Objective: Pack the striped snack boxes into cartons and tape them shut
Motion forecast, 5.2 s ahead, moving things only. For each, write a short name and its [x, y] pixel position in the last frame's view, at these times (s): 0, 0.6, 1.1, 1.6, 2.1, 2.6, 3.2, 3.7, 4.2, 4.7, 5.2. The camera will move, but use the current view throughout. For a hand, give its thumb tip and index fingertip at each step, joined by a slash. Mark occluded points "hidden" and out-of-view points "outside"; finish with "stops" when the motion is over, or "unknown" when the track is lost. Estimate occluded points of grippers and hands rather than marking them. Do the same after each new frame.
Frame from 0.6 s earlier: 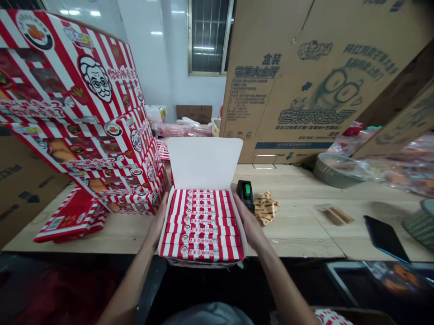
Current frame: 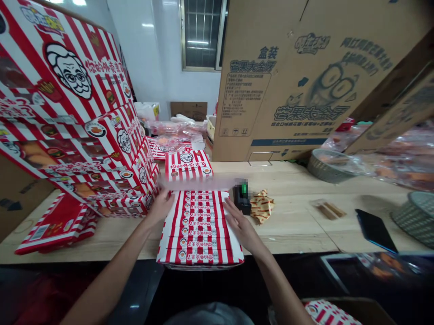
red-and-white striped snack box: [200, 227] [203, 235] [203, 228] [202, 231] [202, 226] [205, 221] stops
left hand: [174, 195]/[179, 183] [220, 211]/[222, 199] [169, 254]/[173, 233] [168, 267]/[173, 257] [169, 259]/[169, 251] [170, 255]/[173, 250] [171, 251]/[174, 249] [187, 249]/[187, 246] [200, 249]/[200, 246] [199, 247]/[199, 245] [200, 245]/[201, 244]
right hand: [227, 216]/[222, 203] [243, 251]/[236, 233] [240, 255]/[232, 238] [241, 276]/[233, 259] [230, 265]/[221, 251] [225, 254]/[218, 247] [225, 257]/[218, 246] [238, 252]/[226, 245] [236, 259]/[227, 247] [248, 198]/[246, 202] unknown

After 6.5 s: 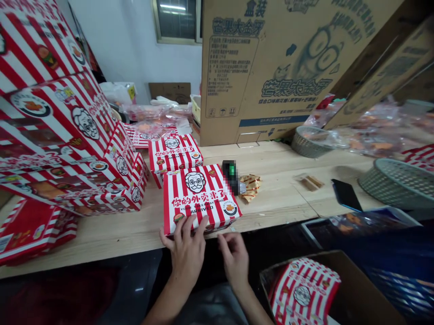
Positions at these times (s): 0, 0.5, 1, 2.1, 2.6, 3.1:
red-and-white striped snack box: [200, 201] [204, 199] [162, 136] stops
bundle of flat unfolded striped boxes: [37, 231] [37, 231] [37, 231] [34, 228] [48, 262] [195, 236]
left hand: [196, 232]/[201, 218] [168, 232]/[157, 215] [138, 143]/[129, 138] [11, 228]/[27, 240] [21, 290]/[43, 285] [134, 268]/[135, 259]
right hand: [220, 235]/[225, 239] [241, 220]/[247, 202] [181, 150]/[192, 137] [57, 246]/[65, 228] [53, 261]/[56, 246] [198, 202]/[202, 210]

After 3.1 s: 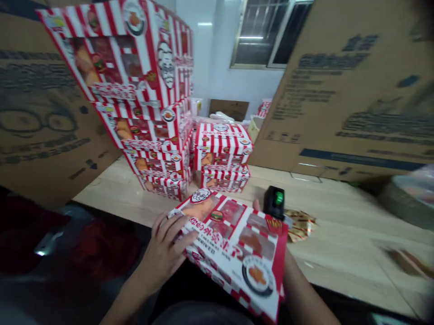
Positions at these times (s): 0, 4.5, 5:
bundle of flat unfolded striped boxes: [231, 246] [271, 173] [271, 173]
right hand: [243, 214]/[243, 224] [414, 281]/[402, 272] unknown

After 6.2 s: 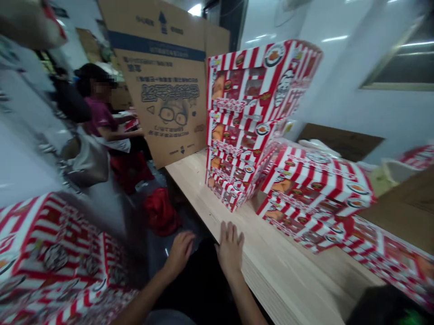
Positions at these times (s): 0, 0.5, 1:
left hand: [192, 242]/[196, 238] outside [16, 251]/[1, 244]
right hand: [220, 244]/[223, 223] [210, 234]/[209, 214] [211, 231]/[209, 213]

